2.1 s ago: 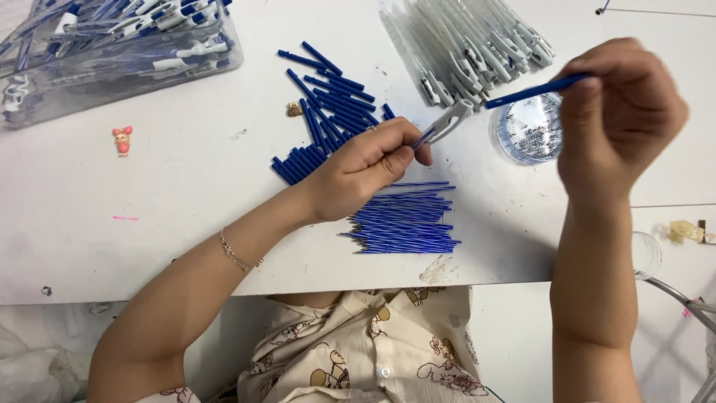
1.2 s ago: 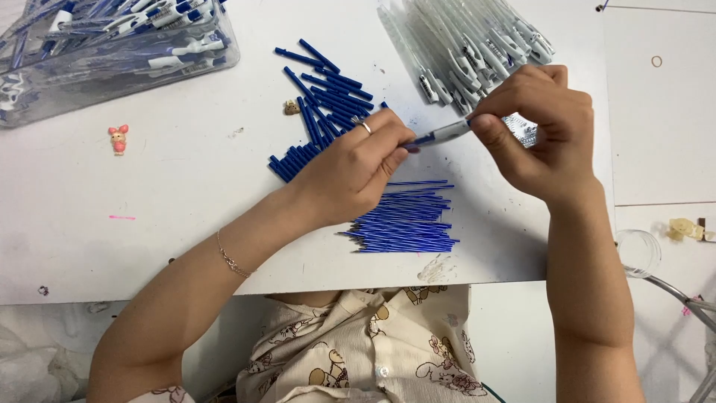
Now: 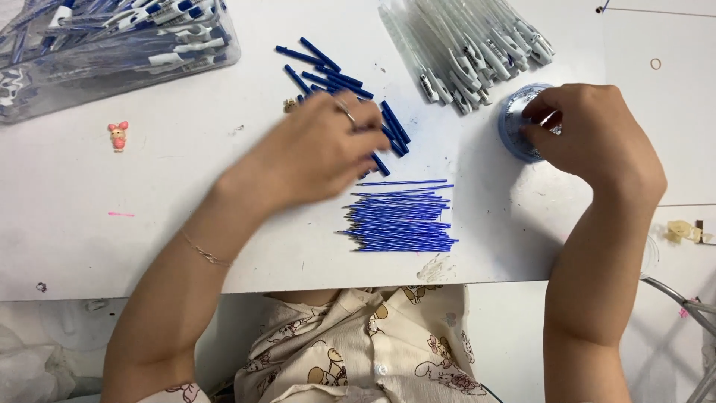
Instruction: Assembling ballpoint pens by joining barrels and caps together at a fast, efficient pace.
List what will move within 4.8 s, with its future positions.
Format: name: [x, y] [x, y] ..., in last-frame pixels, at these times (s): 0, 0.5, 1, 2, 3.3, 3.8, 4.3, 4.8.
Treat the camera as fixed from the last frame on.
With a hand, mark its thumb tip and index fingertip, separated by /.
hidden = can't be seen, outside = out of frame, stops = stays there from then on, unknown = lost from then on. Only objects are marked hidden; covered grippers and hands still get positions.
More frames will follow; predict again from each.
thin blue ink refill: [403, 182] [403, 182] [420, 182] [409, 124] [377, 101] [377, 105] [378, 110] [375, 113]
small metal spring: hidden hidden hidden hidden [438, 135] [436, 139] [432, 138] [421, 151]
left hand: [367, 152]/[377, 140] [381, 175]/[391, 167] [401, 172]/[403, 169] [403, 141]/[418, 133] [382, 111]/[386, 97] [387, 116]/[390, 100] [390, 120]/[392, 106] [410, 143]/[403, 127]
right hand: [542, 136]/[532, 113] [551, 129]/[552, 116] [532, 130]/[522, 109] [551, 137]/[549, 126] [439, 148]/[452, 141] [437, 147]/[449, 141] [432, 147]/[441, 142] [421, 162]/[426, 151]

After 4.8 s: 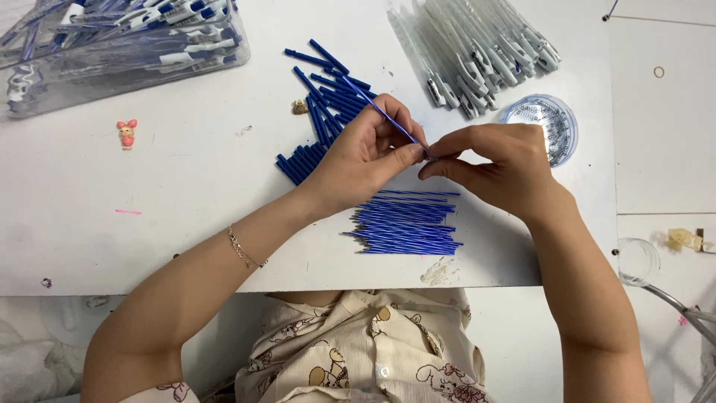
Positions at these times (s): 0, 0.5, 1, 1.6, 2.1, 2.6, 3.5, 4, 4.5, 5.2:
thin blue ink refill: [387, 115] [396, 101] [408, 53] [407, 67] [403, 73] [366, 74] [389, 94] hidden hidden hidden
clear pen barrel with white clip: hidden hidden hidden hidden [478, 90] [499, 126] [423, 138] [375, 100] [372, 124] [351, 120]
blue plunger tube: hidden hidden hidden hidden hidden hidden hidden [403, 123] [407, 138] [430, 115]
small metal spring: [427, 154] hidden hidden hidden hidden [416, 117] hidden hidden hidden hidden
left hand: [417, 147]/[411, 131] [413, 149]/[419, 136] [417, 95]/[430, 85] [400, 122]/[413, 106] [402, 117]/[415, 103] [398, 115]/[397, 89] [414, 133]/[423, 116] [380, 99]/[390, 83] [403, 125]/[403, 106] [395, 113]/[402, 105]
right hand: [428, 166]/[433, 155] [429, 158]/[428, 156] [431, 80]/[429, 56] [435, 112]/[446, 95] [468, 98]/[473, 92] [491, 115]/[482, 87] [423, 148]/[415, 121] [420, 138]/[420, 121] [414, 142]/[420, 137] [419, 133]/[424, 117]

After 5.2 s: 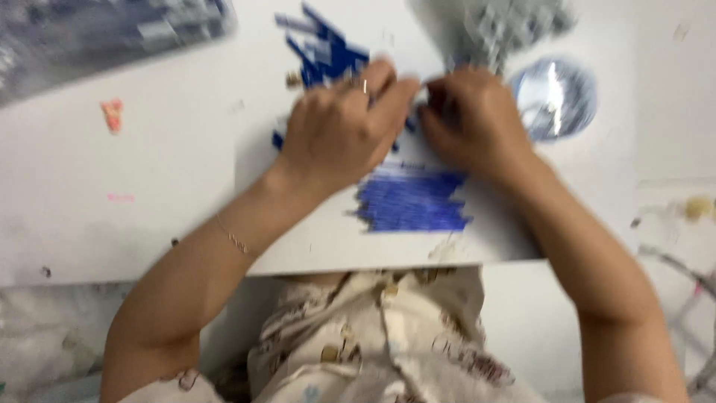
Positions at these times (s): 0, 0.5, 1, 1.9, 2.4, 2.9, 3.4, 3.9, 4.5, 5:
clear pen barrel with white clip: [356, 104] [339, 101] [345, 106] [349, 110] [247, 79] [120, 40] outside stops
blue plunger tube: [438, 99] [459, 78] [439, 94] [431, 116] hidden hidden hidden hidden hidden hidden
small metal spring: [413, 178] [413, 178] [413, 178] [413, 178] [413, 178] [413, 178] hidden hidden [426, 114] [428, 121]
clear pen barrel with white clip: hidden hidden hidden hidden hidden hidden [441, 68] [438, 76] [493, 133] [460, 139]
left hand: [403, 97]/[410, 88] [392, 87]/[406, 67] [393, 95]/[407, 82] [414, 109]/[413, 105] [343, 51]/[376, 39] outside [402, 171]/[403, 175] [408, 160]/[421, 156] [422, 122]/[433, 112] [432, 136]/[445, 122]
right hand: [427, 118]/[431, 101] [456, 82]/[454, 74] [463, 87]/[450, 86] [432, 122]/[433, 82] [447, 109]/[439, 100] [549, 125]/[553, 105] [542, 113]/[537, 102] [470, 118]/[481, 106] [452, 135]/[456, 119] [430, 147]/[436, 127]

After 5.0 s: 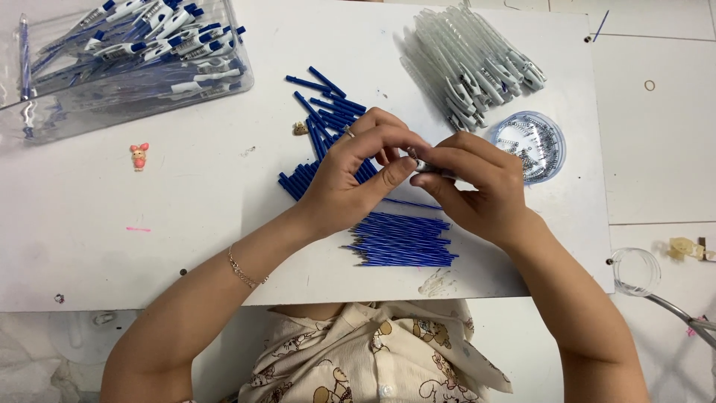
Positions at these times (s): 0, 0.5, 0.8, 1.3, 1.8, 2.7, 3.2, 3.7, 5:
small metal spring: [411, 154] [401, 135] [396, 123] [387, 105] [403, 108] hidden hidden hidden hidden
clear pen barrel with white clip: [439, 170] [384, 150] [338, 152] [352, 147] [364, 143] [349, 121] [361, 142] [338, 148] [359, 142]
thin blue ink refill: hidden hidden hidden hidden hidden hidden [401, 209] [441, 131] [393, 108]
blue plunger tube: hidden hidden hidden hidden hidden hidden hidden [401, 149] [453, 111]
left hand: [414, 167]/[426, 155] [380, 136]/[385, 120] [350, 100]/[372, 103] [364, 113]/[380, 110] [389, 143]/[397, 130] [372, 113]/[385, 99] [382, 135]/[390, 127] [364, 134]/[391, 132] [365, 125]/[392, 110]
right hand: [416, 176]/[420, 159] [422, 187]/[432, 178] [426, 179]/[421, 172] [424, 119]/[417, 100] [417, 97]/[417, 101] [408, 197]/[415, 192] [406, 208]/[406, 203] [440, 129]/[446, 132] [474, 103]/[470, 108]

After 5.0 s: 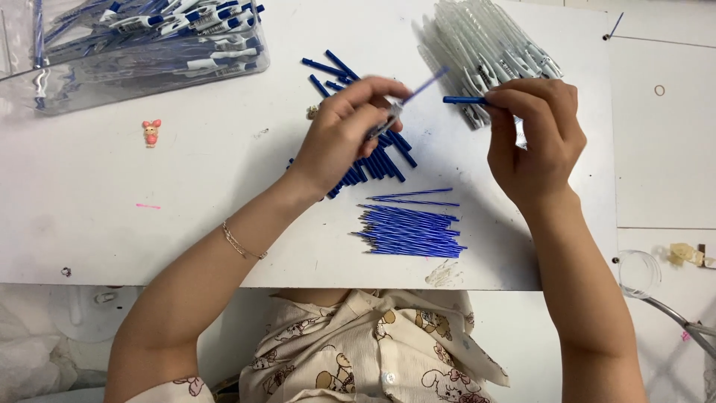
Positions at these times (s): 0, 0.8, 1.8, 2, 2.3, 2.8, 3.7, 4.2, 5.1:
clear pen barrel with white clip: [375, 129] [389, 150] hidden hidden hidden hidden hidden hidden hidden
blue plunger tube: [472, 101] [430, 141] hidden hidden hidden hidden hidden hidden hidden
left hand: [381, 111]/[410, 97] [403, 145]/[431, 133] [269, 24]/[290, 14] [354, 98]/[365, 98] [365, 121]/[377, 118] [376, 131]/[391, 125] [423, 153]/[420, 142] [403, 131]/[405, 133] [344, 242]/[328, 245]
right hand: [494, 94]/[490, 99] [449, 129]/[443, 135] [534, 145]/[527, 127] [541, 148]/[542, 129] [547, 146]/[538, 133] [558, 130]/[560, 115] [434, 151]/[424, 149] [493, 81]/[491, 80] [509, 89]/[511, 85]

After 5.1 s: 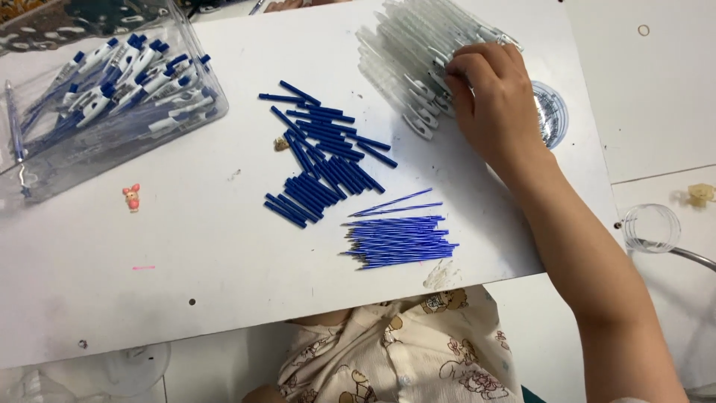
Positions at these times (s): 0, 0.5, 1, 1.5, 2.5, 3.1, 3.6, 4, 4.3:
clear pen barrel with white clip: hidden hidden hidden [416, 67] [348, 142] [317, 128] [313, 134] [314, 141] [315, 145]
thin blue ink refill: [399, 209] [399, 209] [399, 209] [399, 209] [399, 209] [385, 201] [387, 160] [388, 125] [391, 127]
left hand: [328, 258]/[313, 264] [296, 289]/[280, 294] [337, 281]/[308, 290] [383, 275]/[338, 289] [353, 142]/[341, 138] [326, 125]/[325, 118] [316, 134]/[335, 117] [318, 142]/[343, 127] [322, 145]/[347, 128]
right hand: [450, 77]/[448, 74] [457, 75]/[452, 74] [461, 73]/[456, 71] [447, 73]/[444, 78] [402, 108]/[391, 118] [381, 205]/[372, 199] [405, 146]/[400, 145] [405, 112]/[408, 116] [407, 108]/[407, 113]

